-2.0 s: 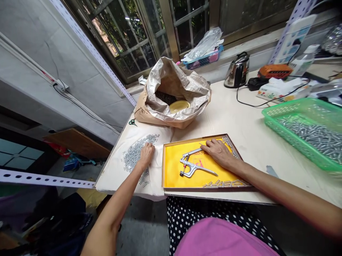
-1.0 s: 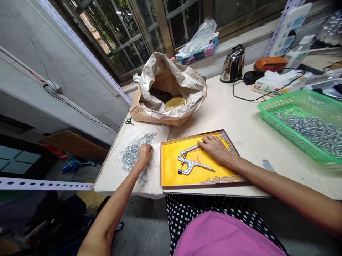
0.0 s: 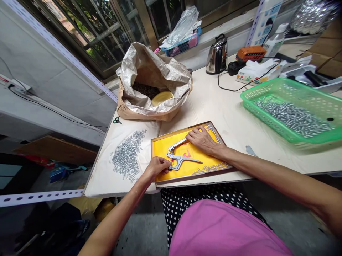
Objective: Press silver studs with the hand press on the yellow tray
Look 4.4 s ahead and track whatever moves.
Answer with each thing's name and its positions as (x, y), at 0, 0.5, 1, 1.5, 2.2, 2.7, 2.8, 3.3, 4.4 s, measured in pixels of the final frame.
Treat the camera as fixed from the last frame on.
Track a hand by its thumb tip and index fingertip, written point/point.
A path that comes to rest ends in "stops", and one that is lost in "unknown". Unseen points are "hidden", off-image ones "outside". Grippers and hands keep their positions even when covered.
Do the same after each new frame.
silver hand press pliers: (180, 158) (181, 161) (181, 162) (181, 161) (181, 162) (184, 159) (184, 157) (182, 154) (192, 140)
left hand: (174, 163)/(170, 166) (177, 166)/(171, 170) (177, 167)/(172, 170) (178, 167)/(171, 171) (175, 169)/(170, 174) (189, 163)/(187, 151) (188, 161)/(186, 148) (183, 153)/(181, 149) (176, 166)/(179, 165)
right hand: (190, 137)/(188, 139) (189, 162)/(185, 141) (191, 164)/(184, 144) (191, 164)/(185, 144) (191, 165)/(186, 148) (189, 162)/(183, 149) (189, 159)/(183, 146) (187, 150)/(186, 149) (205, 146)/(203, 145)

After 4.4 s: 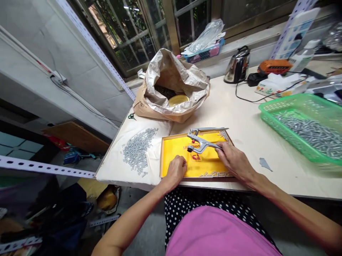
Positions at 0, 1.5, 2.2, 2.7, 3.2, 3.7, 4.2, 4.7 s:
silver hand press pliers: (204, 143) (190, 155) (191, 156) (191, 158) (192, 157) (191, 158) (197, 156) (200, 153)
small silver stud: hidden (174, 156) (183, 163) (183, 165) (183, 165) (183, 166) hidden hidden
left hand: (183, 165)/(186, 165) (174, 155)/(173, 155) (185, 161)/(182, 164) (185, 164)/(183, 168) (186, 164)/(182, 168) (186, 164)/(181, 169) (201, 162)/(200, 146) (204, 156)/(202, 148)
right hand: (216, 149)/(214, 149) (202, 157)/(199, 159) (202, 157)/(199, 158) (201, 158)/(199, 158) (199, 161)/(197, 148) (199, 159)/(198, 143) (202, 160)/(201, 148) (205, 157)/(204, 148)

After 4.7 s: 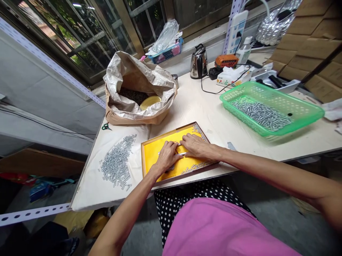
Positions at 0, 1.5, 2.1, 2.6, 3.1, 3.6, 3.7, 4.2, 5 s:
silver hand press pliers: (180, 151) (180, 153) (181, 154) (173, 151) (173, 152) (173, 153) (174, 154) (175, 156) (175, 156)
small silver stud: hidden hidden (136, 149) (157, 161) (166, 160) (167, 161) (168, 162) stops
left hand: (184, 154)/(180, 146) (131, 156)/(133, 157) (136, 151)/(137, 152) (157, 161)/(159, 162) (169, 157)/(166, 161) (172, 160)/(167, 164) (172, 161)/(167, 166) (171, 165)/(167, 167) (170, 166)/(167, 167)
right hand: (185, 154)/(183, 145) (191, 155)/(191, 155) (192, 152)/(185, 155) (182, 149)/(183, 152) (183, 151)/(183, 154) (184, 151)/(183, 155) (183, 152)/(183, 155) (177, 149)/(178, 148) (176, 140)/(176, 140)

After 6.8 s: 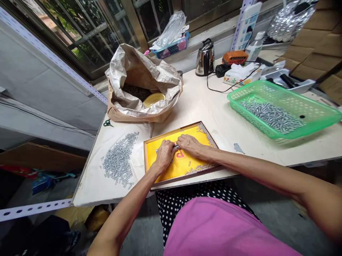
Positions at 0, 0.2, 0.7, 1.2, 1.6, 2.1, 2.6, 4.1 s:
silver hand press pliers: (175, 148) (173, 149) (176, 154) (175, 162) (174, 157) (175, 157) (177, 152) (176, 156)
small silver stud: hidden hidden hidden hidden (152, 155) (168, 167) (160, 159) (169, 164)
left hand: (177, 147)/(175, 149) (176, 148)/(173, 142) (126, 154)/(128, 155) (128, 154)/(132, 155) (151, 156)/(151, 157) (170, 166)/(168, 167) (162, 158)/(160, 160) (174, 163)/(168, 168)
right hand: (180, 146)/(180, 146) (178, 147)/(177, 144) (190, 152)/(189, 157) (189, 160)/(188, 164) (187, 156)/(187, 160) (187, 155)/(186, 158) (190, 152)/(189, 155) (188, 156)/(185, 156)

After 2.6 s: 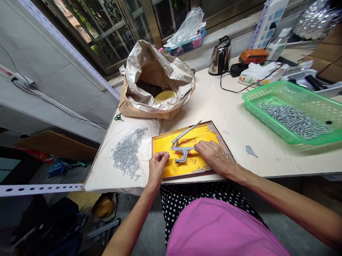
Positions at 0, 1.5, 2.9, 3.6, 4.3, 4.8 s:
silver hand press pliers: (185, 149) (184, 153) (184, 149) (167, 147) (186, 150) (183, 150)
small silver stud: (168, 154) (176, 160) hidden hidden hidden hidden
left hand: (170, 154)/(168, 155) (182, 160)/(175, 164) (185, 154)/(186, 147) (170, 147)/(169, 142) (186, 153)/(187, 140) (181, 155)/(184, 151)
right hand: (199, 150)/(198, 153) (195, 154)/(193, 154) (189, 151)/(189, 149) (186, 147)/(185, 141) (193, 142)/(190, 141) (194, 135)/(195, 137)

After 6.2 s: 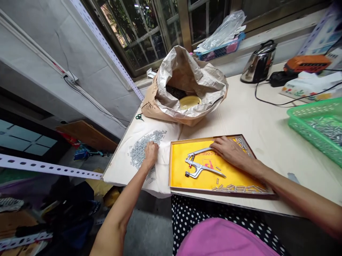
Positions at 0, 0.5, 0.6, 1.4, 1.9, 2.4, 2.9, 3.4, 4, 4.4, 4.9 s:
silver hand press pliers: (199, 166) (200, 164) (200, 163) (198, 162) (200, 163) (200, 163) (205, 162) (204, 159) (199, 164) (217, 159) (206, 158)
small silver stud: hidden (169, 147) (178, 154) (191, 168) (191, 170) (191, 170) hidden hidden hidden hidden hidden
left hand: (158, 147)/(158, 149) (170, 148)/(170, 147) (178, 155)/(178, 154) (195, 169)/(190, 172) (194, 170)/(191, 173) (193, 168)/(189, 168) (205, 167)/(207, 152) (204, 161)/(203, 161) (173, 146)/(174, 143) (153, 155)/(155, 156) (156, 149)/(157, 152)
right hand: (213, 148)/(212, 150) (207, 166)/(207, 168) (209, 165)/(206, 168) (206, 164)/(205, 166) (206, 169)/(202, 149) (208, 167)/(206, 151) (211, 167)/(208, 153) (209, 159)/(207, 158) (212, 164)/(210, 167) (232, 163)/(231, 164) (220, 160)/(220, 163)

